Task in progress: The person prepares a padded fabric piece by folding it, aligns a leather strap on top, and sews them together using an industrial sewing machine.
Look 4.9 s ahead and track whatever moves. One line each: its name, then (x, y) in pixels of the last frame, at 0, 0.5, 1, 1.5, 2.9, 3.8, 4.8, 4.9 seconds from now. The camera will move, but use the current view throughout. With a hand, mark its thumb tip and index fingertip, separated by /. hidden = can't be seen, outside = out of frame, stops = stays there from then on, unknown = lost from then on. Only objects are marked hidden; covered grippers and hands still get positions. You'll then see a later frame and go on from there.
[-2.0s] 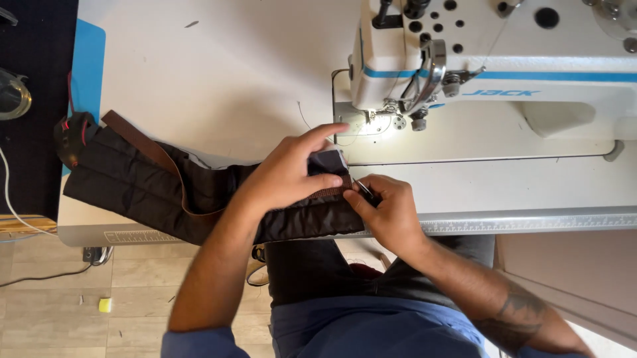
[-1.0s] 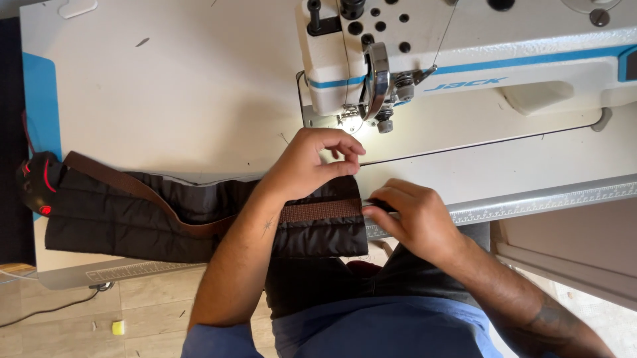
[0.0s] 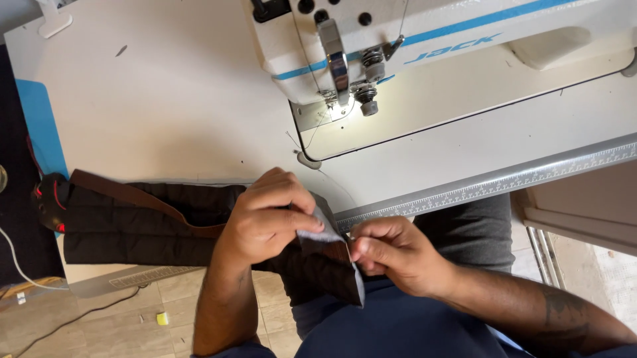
black padded fabric piece with brown strap: (207, 227) (211, 229) (209, 220) (215, 221) (281, 219) (270, 231) (373, 240) (379, 239)
black thread snips: hidden hidden (454, 116) (473, 120) stops
left hand: (314, 207)/(318, 227) (323, 200)/(328, 220) (329, 175)/(335, 150) (150, 269)/(134, 245) (295, 266)/(277, 229) (363, 230)/(346, 229) (297, 268)/(288, 271) (309, 290)/(292, 285)
right hand: (357, 243)/(355, 261) (365, 240)/(368, 258) (439, 123)/(450, 107) (344, 261)/(328, 231) (419, 239)/(403, 209) (429, 216)/(436, 217) (491, 171)/(498, 183) (490, 172)/(499, 183)

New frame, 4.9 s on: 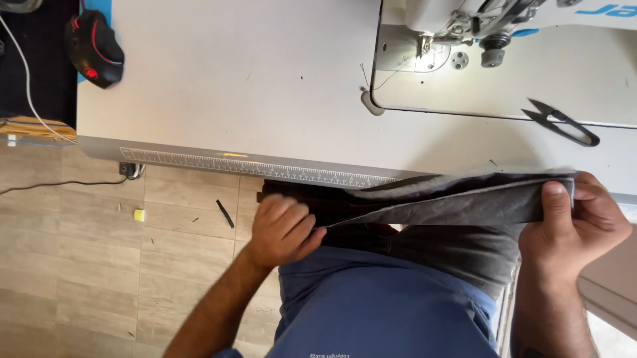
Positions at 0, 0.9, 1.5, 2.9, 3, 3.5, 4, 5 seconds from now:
black padded fabric piece with brown strap: (413, 206) (402, 210) (355, 226) (367, 211) (360, 216) (361, 202) (366, 208) (373, 213)
left hand: (326, 227)/(309, 217) (274, 197)/(271, 198) (200, 234)/(189, 232) (396, 203)/(362, 173) (397, 205)/(365, 177) (357, 222)/(359, 187) (380, 208)/(341, 193) (376, 220)/(371, 204)
right hand: (554, 182)/(556, 197) (552, 203)/(556, 211) (542, 235)/(540, 236) (388, 190)/(389, 173) (372, 200)/(377, 175) (364, 201)/(373, 196) (373, 201)/(378, 193) (386, 193)/(410, 203)

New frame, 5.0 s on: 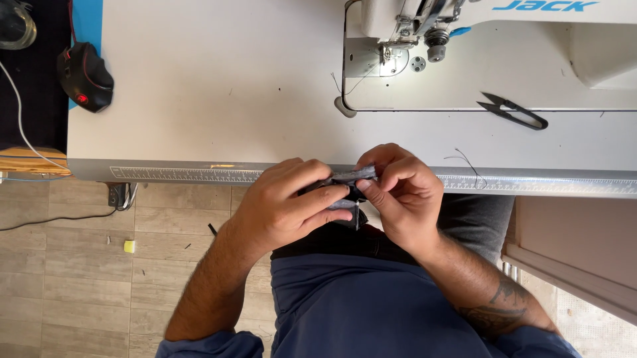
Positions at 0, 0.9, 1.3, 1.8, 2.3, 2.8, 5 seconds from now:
black padded fabric piece with brown strap: (348, 201) (344, 209) (344, 202) (345, 208) (344, 207) (336, 208) (90, 224)
left hand: (352, 206)/(345, 192) (347, 194)/(339, 184) (347, 201)/(350, 192) (347, 210)/(353, 202) (350, 212)/(352, 204) (351, 229)/(347, 197) unknown
right hand: (359, 183)/(381, 189) (361, 192)/(362, 183) (362, 181)/(359, 170) (359, 188)/(359, 189) (356, 197)/(359, 186) (355, 185)/(364, 181) (417, 307)/(382, 269)

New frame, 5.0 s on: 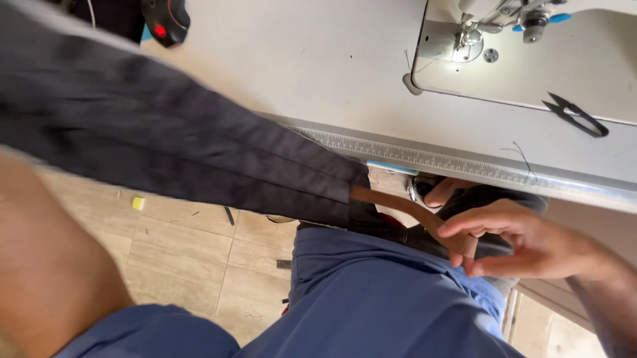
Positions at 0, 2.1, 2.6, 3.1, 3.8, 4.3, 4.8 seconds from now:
black padded fabric piece with brown strap: (169, 134) hidden hidden (327, 29) (333, 61) (349, 51) (348, 53)

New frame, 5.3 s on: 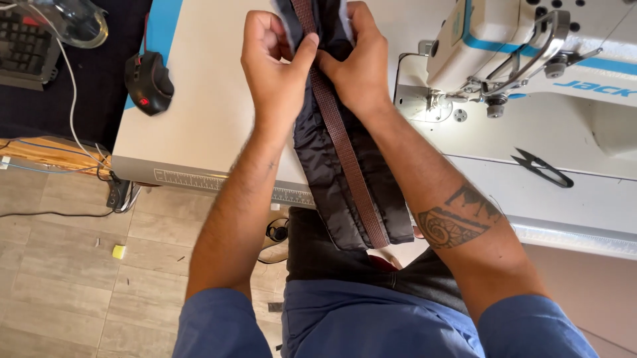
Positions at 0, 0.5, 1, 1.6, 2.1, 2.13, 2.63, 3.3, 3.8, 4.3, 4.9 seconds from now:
black padded fabric piece with brown strap: (336, 129) (340, 152) (368, 165) (409, 215) (418, 215) (421, 218) (402, 229) (422, 187) (423, 183) (423, 184) (426, 179)
left hand: (309, 36)/(286, 35) (322, 64)/(332, 55) (360, 113)/(310, 27) (409, 176)/(381, 138) (414, 183)/(371, 154) (417, 184)/(373, 156) (425, 147)/(413, 128) (432, 131)/(424, 111) (421, 106)/(410, 99) unknown
right hand: (317, 50)/(336, 29) (333, 72)/(332, 66) (374, 107)/(367, 119) (392, 237)/(412, 211) (415, 253)/(426, 256) (418, 254)/(428, 258) (407, 237)/(415, 259) (440, 157)/(436, 154) (441, 163)/(431, 154) (442, 164)/(432, 154) (444, 162)/(444, 163)

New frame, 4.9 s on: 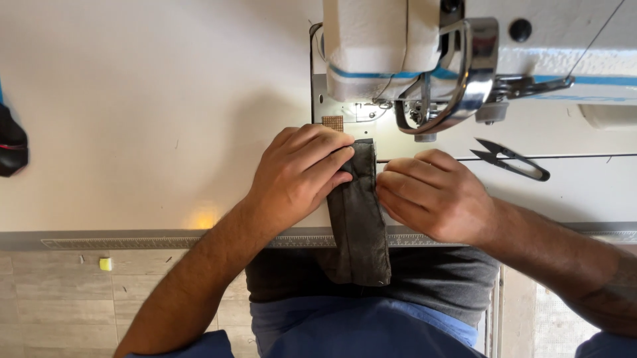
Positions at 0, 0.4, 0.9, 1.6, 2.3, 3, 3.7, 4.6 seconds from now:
black padded fabric piece with brown strap: (358, 219) (356, 215) (356, 214) (354, 214) (353, 211) (357, 194) (358, 194) (353, 210)
left hand: (355, 170)/(354, 152) (355, 167)/(351, 146) (344, 173)/(350, 138) (348, 151)/(345, 139) (363, 145)/(352, 148) (358, 109)/(355, 102) (341, 110)/(335, 95) (332, 271)/(330, 238)
right hand: (380, 190)/(380, 190) (377, 199)/(380, 188) (374, 213)/(376, 188) (373, 208)/(376, 186) (376, 180)/(371, 173) (393, 177)/(380, 124) (384, 197)/(392, 170) (375, 278)/(383, 266)

